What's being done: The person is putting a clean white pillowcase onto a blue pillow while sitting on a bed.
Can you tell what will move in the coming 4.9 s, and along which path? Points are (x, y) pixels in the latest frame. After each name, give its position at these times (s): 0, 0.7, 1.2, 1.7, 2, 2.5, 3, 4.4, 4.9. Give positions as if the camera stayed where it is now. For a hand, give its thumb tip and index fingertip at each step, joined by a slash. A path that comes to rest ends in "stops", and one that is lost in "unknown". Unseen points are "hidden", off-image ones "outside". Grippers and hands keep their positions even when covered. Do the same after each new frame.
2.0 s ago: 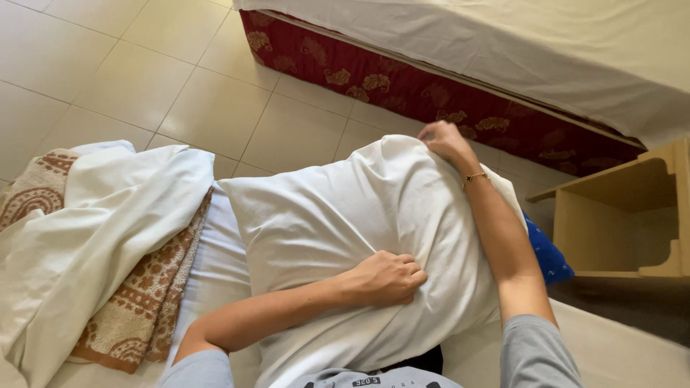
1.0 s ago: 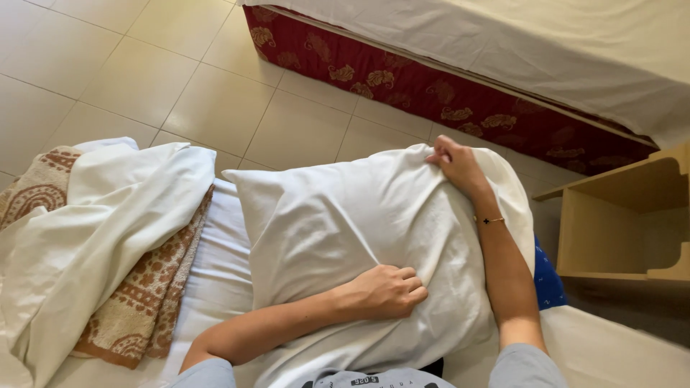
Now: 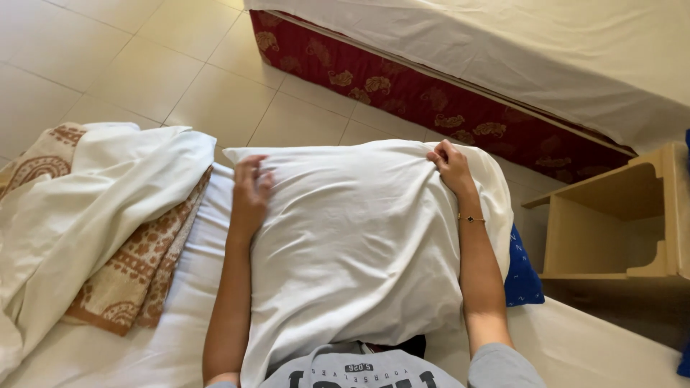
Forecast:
white pillowcase: (367, 248) (364, 234) (368, 233) (387, 218) (373, 203) (302, 198) (319, 189) (317, 187) (312, 177)
blue patterned pillow: (522, 275) (517, 279) (514, 287) (531, 260) (519, 236) (473, 196) (479, 192) (478, 184) (476, 171)
left hand: (267, 172)/(265, 158) (261, 252)/(258, 240) (204, 133)/(206, 117) (335, 138)/(318, 133) (307, 140)/(296, 139) (230, 154)/(218, 136) (274, 149)/(271, 126) (276, 150)/(269, 123) (264, 139)/(264, 121)
right hand: (427, 152)/(436, 155) (441, 149)/(447, 155) (459, 159)/(462, 164) (452, 140)/(458, 146) (441, 141)/(447, 145) (357, 129)/(367, 129) (384, 156)/(409, 154) (397, 154)/(404, 162) (306, 234)/(318, 183)

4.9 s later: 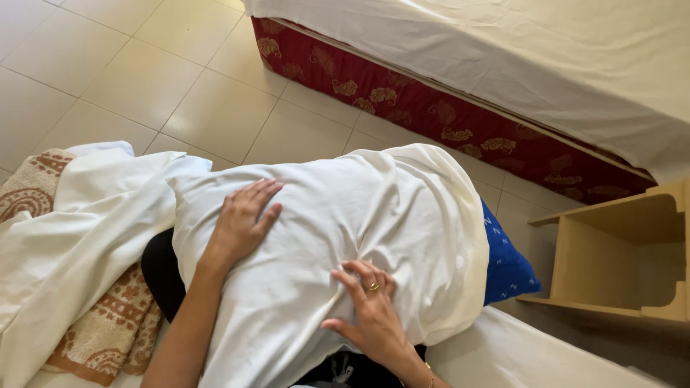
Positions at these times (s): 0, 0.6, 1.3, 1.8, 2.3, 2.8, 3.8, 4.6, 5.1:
white pillowcase: (329, 253) (328, 253) (333, 249) (337, 249) (331, 261) (334, 260) (332, 264) (363, 256) (377, 251)
blue patterned pillow: (507, 264) (513, 255) (506, 245) (470, 170) (443, 153) (436, 134) (451, 115) (533, 91) (574, 159)
left hand: (279, 206)/(279, 184) (281, 208)/(280, 185) (310, 139)/(297, 134) (300, 159)/(293, 160) (279, 179)/(276, 182) (280, 183)/(274, 191) (282, 198)/(275, 206) (299, 191)/(289, 196) (334, 239)/(312, 245)
right hand: (322, 320)/(337, 271) (454, 253)/(464, 249) (469, 256)/(473, 250) (526, 261)/(534, 265) (498, 238)/(494, 215) (538, 174)/(539, 152) (432, 136)/(432, 120) (557, 109)/(569, 85) (616, 219)/(610, 171)

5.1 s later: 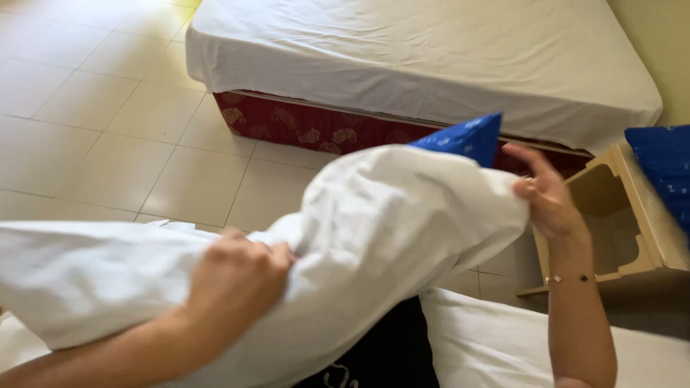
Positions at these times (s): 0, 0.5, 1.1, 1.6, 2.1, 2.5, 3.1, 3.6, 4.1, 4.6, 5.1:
white pillowcase: (329, 259) (368, 243) (356, 249) (382, 245) (386, 273) (393, 260) (379, 263) (373, 287) (352, 273) (257, 291) (250, 286)
blue patterned pillow: (466, 142) (456, 157) (456, 143) (474, 146) (491, 149) (503, 151) (507, 171) (509, 183) (537, 195) (346, 177) (342, 169)
left hand: (283, 255)/(265, 266) (373, 341)/(390, 349) (439, 334)/(438, 332) (431, 337)/(415, 325) (395, 254)/(395, 243) (389, 296)/(360, 286) (411, 345)/(390, 332) (306, 263)/(314, 264) (283, 220)/(291, 217) (242, 206)/(240, 206) (233, 217)/(228, 215)
right hand: (521, 184)/(512, 146) (499, 169)/(473, 149) (418, 177)/(410, 163) (483, 112)/(486, 99) (500, 132)/(497, 108) (551, 136)/(553, 125) (467, 158)/(456, 160) (428, 190)/(442, 190) (459, 181)/(467, 187) (391, 227)/(395, 238) (416, 222)/(420, 217)

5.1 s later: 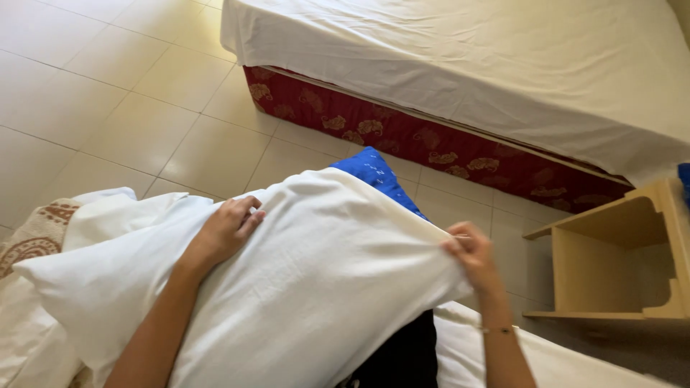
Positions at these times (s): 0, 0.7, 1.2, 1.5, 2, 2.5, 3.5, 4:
white pillowcase: (270, 286) (270, 296) (281, 289) (283, 290) (285, 296) (288, 298) (284, 288) (267, 292)
blue patterned pillow: (375, 178) (365, 171) (373, 162) (370, 160) (363, 155) (368, 155) (378, 154) (364, 166)
left hand: (261, 214)/(256, 210) (267, 235)/(261, 224) (278, 259)/(270, 243) (286, 269)/(276, 245) (285, 270)/(275, 247) (288, 267)/(276, 244) (263, 259)/(259, 232) (124, 252)/(125, 241)
right hand: (444, 241)/(448, 235) (386, 204)/(388, 199) (442, 171)/(431, 168) (411, 169)/(406, 174) (343, 189)/(345, 193) (355, 132)/(360, 127) (431, 189)/(439, 189) (424, 220)/(420, 213)

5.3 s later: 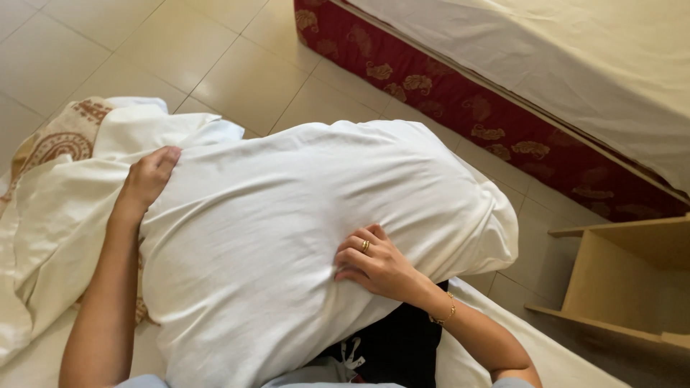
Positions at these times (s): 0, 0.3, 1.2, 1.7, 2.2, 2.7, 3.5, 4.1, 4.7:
white pillowcase: (307, 237) (310, 237) (307, 227) (302, 233) (307, 231) (313, 216) (330, 219) (332, 226) (335, 232)
blue patterned pillow: hidden hidden hidden hidden hidden hidden (424, 115) (421, 107) (458, 85)
left hand: (175, 152)/(176, 153) (178, 149)/(180, 158) (184, 132)/(180, 146) (188, 133)/(185, 147) (230, 124)/(230, 125) (341, 120)/(330, 115) (316, 139)/(316, 141) (309, 134)/(301, 140) (286, 159)/(286, 148)
right hand: (335, 279)/(340, 265) (341, 272)/(347, 265) (287, 339)/(270, 314) (301, 346)/(296, 350) (355, 251)/(348, 248) (386, 252)/(382, 240) (554, 225)/(556, 226) (527, 230)/(505, 226) (531, 196)/(511, 191)

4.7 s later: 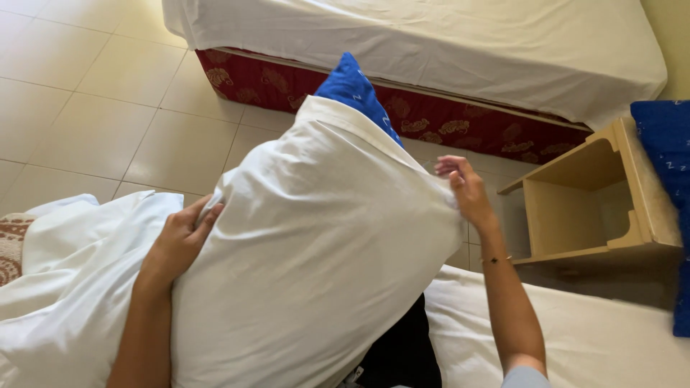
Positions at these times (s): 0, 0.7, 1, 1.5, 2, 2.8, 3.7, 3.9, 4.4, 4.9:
white pillowcase: (291, 259) (307, 272) (317, 266) (291, 262) (294, 264) (334, 199) (309, 227) (301, 245) (307, 263) (308, 237)
blue patterned pillow: (356, 92) (383, 79) (368, 86) (349, 95) (381, 145) (430, 218) (351, 306) (336, 344) (321, 339) (305, 334)
left hand: (219, 207)/(217, 196) (268, 250)/(270, 227) (271, 238)/(263, 230) (250, 210)/(239, 195) (242, 171)/(244, 171) (222, 160)/(226, 148) (296, 294)/(302, 257) (264, 334)/(283, 288) (267, 379)/(256, 367) (249, 291)/(241, 278)
right hand: (452, 168)/(438, 168) (351, 110)/(347, 108) (369, 58)/(375, 56) (386, 144)/(384, 152) (399, 169)/(396, 178) (400, 320)/(397, 310) (349, 387)/(336, 383) (372, 319)/(364, 271) (381, 356)/(382, 356) (338, 305)/(343, 279)

